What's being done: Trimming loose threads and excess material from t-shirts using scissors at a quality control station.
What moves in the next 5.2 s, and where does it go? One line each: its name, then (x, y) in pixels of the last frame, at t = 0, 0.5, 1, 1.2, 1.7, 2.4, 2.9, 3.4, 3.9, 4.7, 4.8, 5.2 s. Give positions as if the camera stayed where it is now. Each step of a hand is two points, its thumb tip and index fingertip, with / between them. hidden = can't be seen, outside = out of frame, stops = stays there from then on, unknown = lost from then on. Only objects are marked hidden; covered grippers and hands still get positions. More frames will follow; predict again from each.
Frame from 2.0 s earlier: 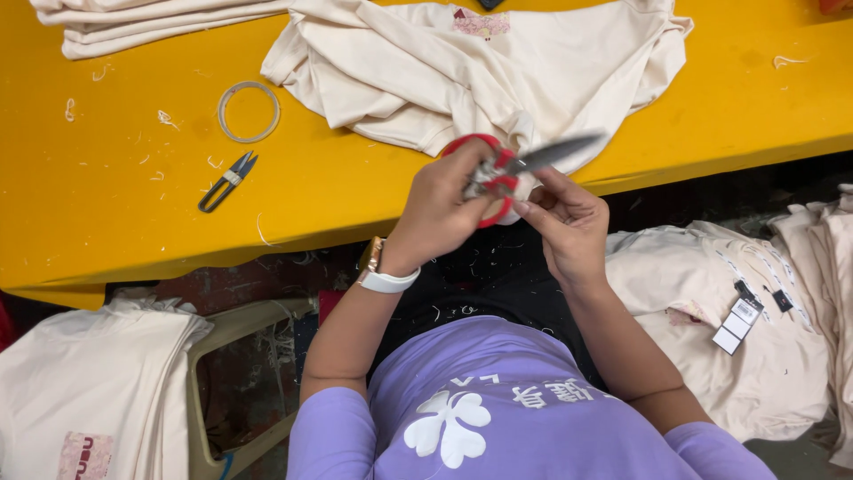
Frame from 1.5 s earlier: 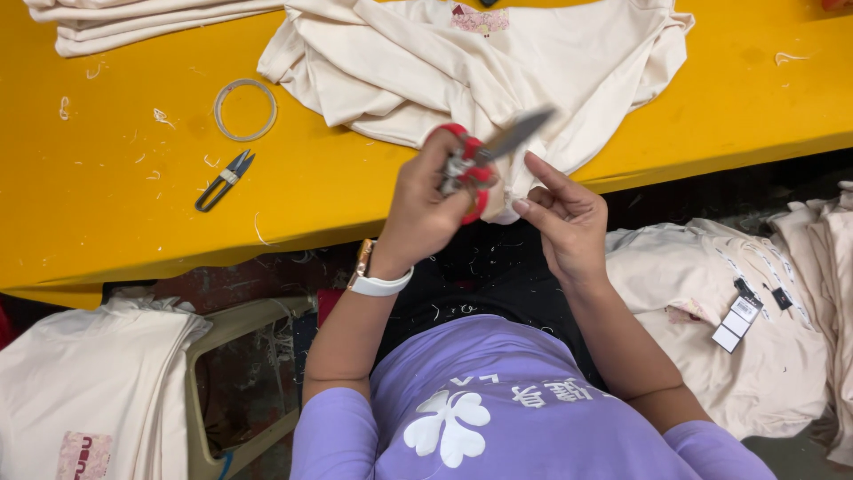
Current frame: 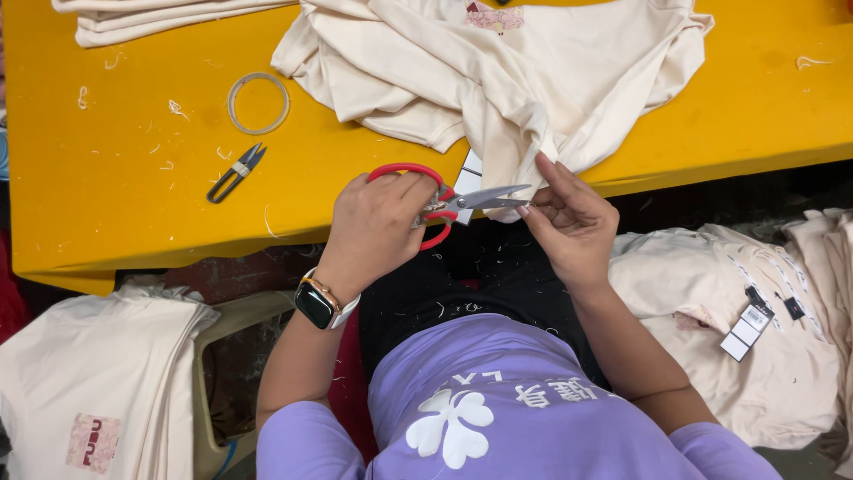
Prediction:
red-handled scissors: (452, 204) (459, 177) (518, 193) (483, 178) (454, 208) (500, 175) (515, 169) (504, 156) (497, 162) (495, 165) (490, 165) (482, 165)
left hand: (414, 221)/(433, 193) (459, 211)/(453, 185) (496, 204)/(504, 184) (484, 204)/(481, 179) (411, 224)/(433, 197) (500, 203)/(502, 183) (508, 201)/(502, 170) (504, 193)/(502, 162) (496, 195)/(489, 168) (507, 197)/(494, 174) stops
right hand: (517, 208)/(546, 157) (517, 205)/(545, 156) (516, 208)/(543, 162) (512, 210)/(539, 160) (515, 211)/(540, 162) (514, 212)/(539, 163) (513, 212)/(541, 161) (517, 213)/(542, 162) (524, 210)/(552, 158) (530, 204)/(568, 153) stops

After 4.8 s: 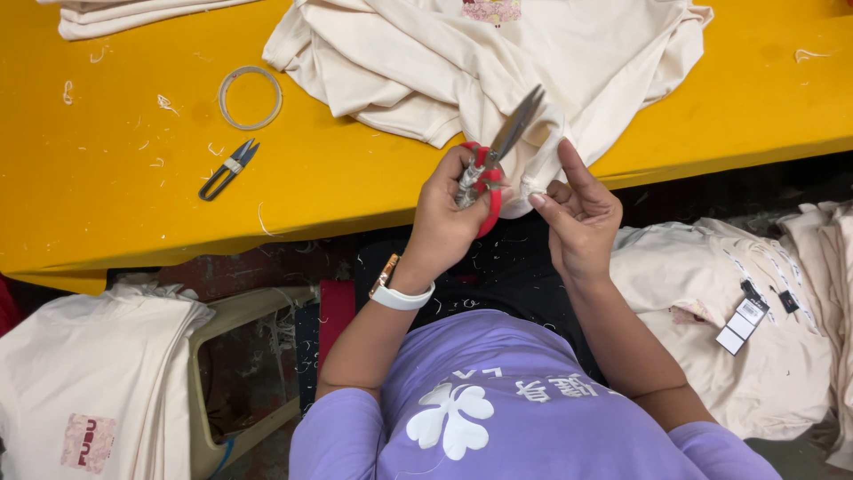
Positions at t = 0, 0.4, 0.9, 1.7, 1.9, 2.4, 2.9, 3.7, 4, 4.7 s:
red-handled scissors: (490, 161) (482, 161) (466, 182) (496, 219) (491, 218) (498, 163) (501, 159) (484, 222) (484, 224) (486, 241)
left hand: (504, 194)/(491, 170) (509, 191)/(490, 171) (497, 210)/(482, 187) (481, 253)/(489, 214) (484, 248)/(491, 224) (520, 195)/(504, 172) (522, 191)/(508, 165) (467, 254)/(467, 224) (469, 255)/(471, 237) (475, 271)/(474, 247)

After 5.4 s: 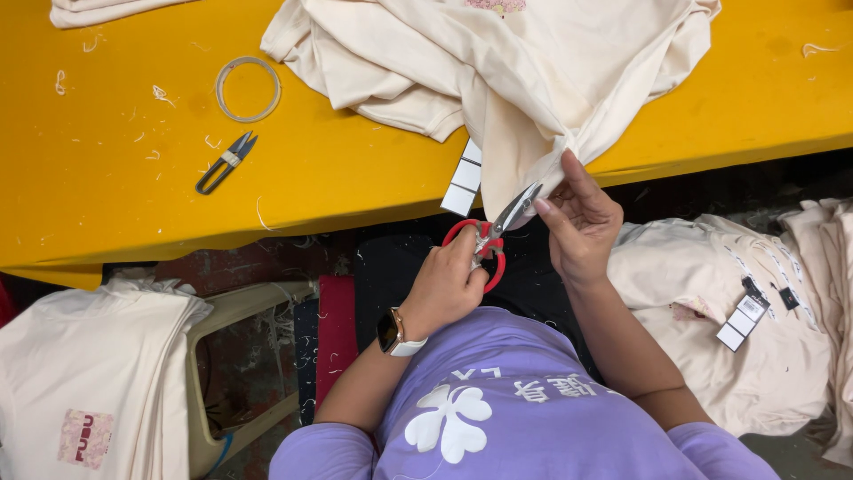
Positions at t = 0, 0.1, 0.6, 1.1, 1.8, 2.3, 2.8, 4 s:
red-handled scissors: (493, 233) (495, 234) (498, 232) (505, 228) (507, 227) (510, 221) (498, 233) (509, 217)
left hand: (476, 272)/(480, 249) (477, 271)/(480, 248) (479, 270)/(486, 247) (486, 266)/(490, 240) (487, 268)/(493, 243) (494, 262)/(497, 235) (480, 270)/(484, 255) (498, 256)/(504, 239)
right hand: (534, 204)/(573, 153) (534, 203)/(573, 151) (542, 202)/(574, 158) (537, 206)/(572, 157) (546, 201)/(574, 158) (537, 206)/(566, 153) (533, 198)/(551, 146) (527, 201)/(562, 149)

